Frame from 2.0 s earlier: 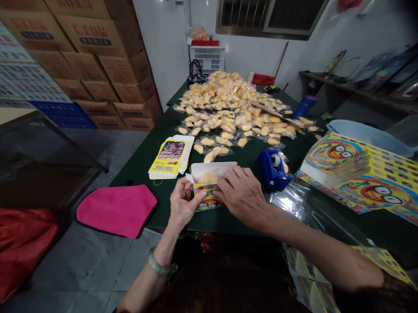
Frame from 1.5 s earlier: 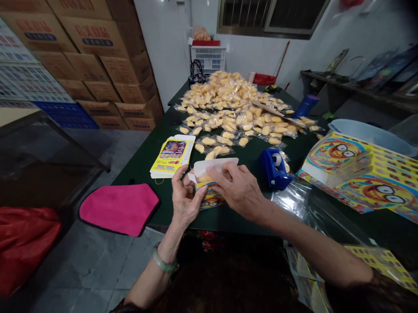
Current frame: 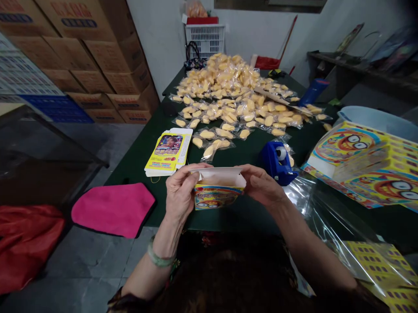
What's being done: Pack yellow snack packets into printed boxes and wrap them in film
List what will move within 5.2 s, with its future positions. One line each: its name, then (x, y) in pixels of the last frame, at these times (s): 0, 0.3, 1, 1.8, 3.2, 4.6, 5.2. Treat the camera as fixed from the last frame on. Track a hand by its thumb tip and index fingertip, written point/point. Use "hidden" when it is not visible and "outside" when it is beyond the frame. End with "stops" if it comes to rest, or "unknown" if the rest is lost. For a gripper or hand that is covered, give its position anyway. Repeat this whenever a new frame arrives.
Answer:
yellow printed snack box: (217, 190) (217, 190) (216, 194) (208, 197) (209, 194) (218, 183) (217, 186)
left hand: (201, 174)/(203, 170) (202, 173)/(204, 173) (201, 180)/(204, 176) (201, 184)/(198, 185) (207, 194)/(200, 189) (212, 183)/(206, 179) (213, 185)/(204, 187)
right hand: (250, 179)/(233, 172) (234, 177)/(230, 170) (230, 177)/(231, 175) (226, 184)/(225, 185) (227, 194)/(225, 189) unknown

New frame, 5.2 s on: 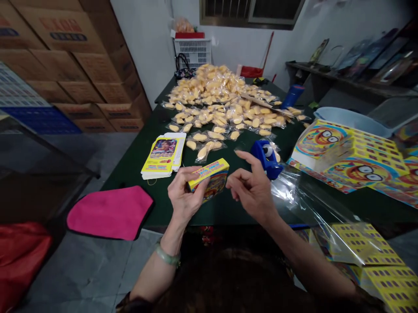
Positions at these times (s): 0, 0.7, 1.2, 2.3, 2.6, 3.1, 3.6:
strip of clear tape: (232, 167) (222, 175) (213, 179) (210, 178) hidden hidden hidden
left hand: (208, 179)/(200, 180) (207, 179)/(198, 179) (208, 180)/(199, 179) (208, 181)/(216, 169) (209, 179)/(216, 170) (206, 178)/(214, 167) (206, 177)/(214, 166)
right hand: (231, 179)/(235, 157) (225, 178)/(226, 172) (216, 180)/(220, 185) (209, 180)/(220, 186) (211, 178)/(218, 186) (223, 196)/(225, 199) (210, 178)/(214, 190)

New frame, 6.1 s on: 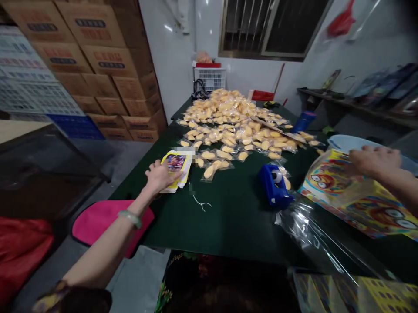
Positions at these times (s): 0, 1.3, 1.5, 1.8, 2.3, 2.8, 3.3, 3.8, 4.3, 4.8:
yellow printed snack box: (343, 178) (363, 127) (336, 129) (346, 143) (357, 159) (341, 182) hidden hidden hidden hidden
yellow printed snack box: (176, 168) (176, 168) (176, 168) (176, 168) (176, 168) (176, 168) (176, 168) (174, 167) (201, 184) (228, 191)
left hand: (180, 172)/(168, 162) (238, 166)/(226, 155) (279, 172)/(260, 154) unknown
right hand: (329, 150)/(344, 157) (392, 127)/(399, 125) (376, 139)/(367, 141) (338, 175)/(359, 145) (374, 157)/(367, 138) (325, 163)/(334, 160) (211, 151)/(208, 146) (170, 159)/(176, 151) (200, 207)/(209, 211) (253, 204)/(244, 199)

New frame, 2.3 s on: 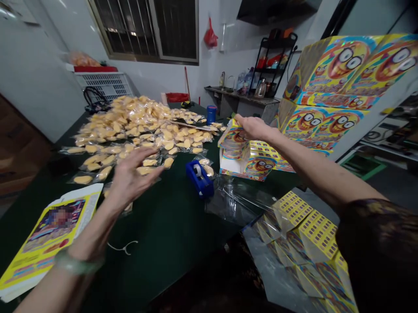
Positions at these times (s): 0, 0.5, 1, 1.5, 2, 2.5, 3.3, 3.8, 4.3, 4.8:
yellow printed snack box: (236, 139) (241, 157) hidden hidden hidden hidden hidden hidden hidden hidden
yellow printed snack box: (52, 233) (52, 233) (52, 233) (44, 237) (41, 270) (92, 254) (108, 267) (95, 278) (76, 298) (80, 298)
left hand: (166, 165)/(160, 151) (82, 223)/(44, 225) (97, 222)/(58, 216) (94, 225)/(29, 225) outside/(79, 239) (129, 249)/(131, 232) (117, 275)/(99, 257) (83, 267)/(79, 256) (44, 298)/(66, 281) (66, 280)/(74, 271)
right hand: (242, 135)/(236, 123) (228, 146)/(232, 142) (112, 182)/(109, 176) (41, 224)/(55, 205) (70, 291)/(84, 289) (133, 244)/(101, 255) (148, 241)/(138, 236) (142, 237)/(136, 228) (133, 253)/(128, 248) (133, 248)/(122, 251)

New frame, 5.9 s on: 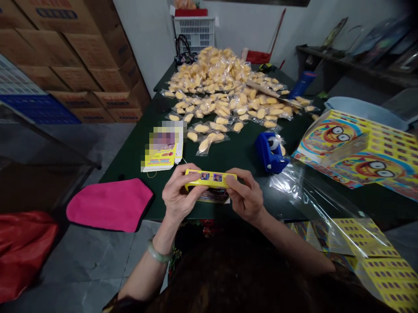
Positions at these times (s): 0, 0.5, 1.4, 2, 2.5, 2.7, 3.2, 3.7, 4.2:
yellow printed snack box: (210, 185) (211, 176) (210, 175) (211, 179) (209, 178) (210, 180) (209, 179) (203, 194) (203, 179)
strip of clear tape: hidden hidden hidden (240, 167) (217, 172) (216, 173) hidden hidden hidden
left hand: (206, 184)/(202, 176) (209, 178)/(203, 176) (208, 176)/(200, 172) (210, 177)/(201, 177) (211, 179)/(202, 179) (210, 181)/(207, 179) (209, 173)/(211, 163) (194, 161)/(189, 165) (195, 176)/(176, 156)
right hand: (228, 189)/(221, 180) (284, 153)/(282, 155) (278, 166)/(281, 172) (238, 179)/(238, 165) (214, 178)/(231, 147) (214, 176)/(230, 149) (210, 190)/(226, 161) (219, 220)/(208, 204) (220, 180)/(214, 183)

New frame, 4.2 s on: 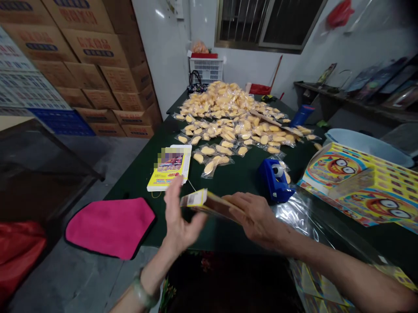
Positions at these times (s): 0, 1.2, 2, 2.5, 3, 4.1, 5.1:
yellow printed snack box: (212, 205) (215, 198) (222, 221) (215, 233) (208, 253) (191, 202) (194, 210)
bunch of yellow snack packets: hidden (248, 153) (233, 186) (214, 202) hidden (188, 207) hidden
left hand: (204, 202)/(186, 179) (214, 197)/(202, 188) (223, 216)/(213, 203) (214, 232)/(205, 215) (211, 261)/(202, 243) (190, 210)/(185, 205) (186, 196)/(185, 192)
right hand: (229, 209)/(222, 210) (250, 149)/(248, 139) (236, 193)/(240, 163) (221, 209)/(214, 203) (224, 273)/(228, 269) (196, 225)/(196, 213) (233, 157)/(237, 154)

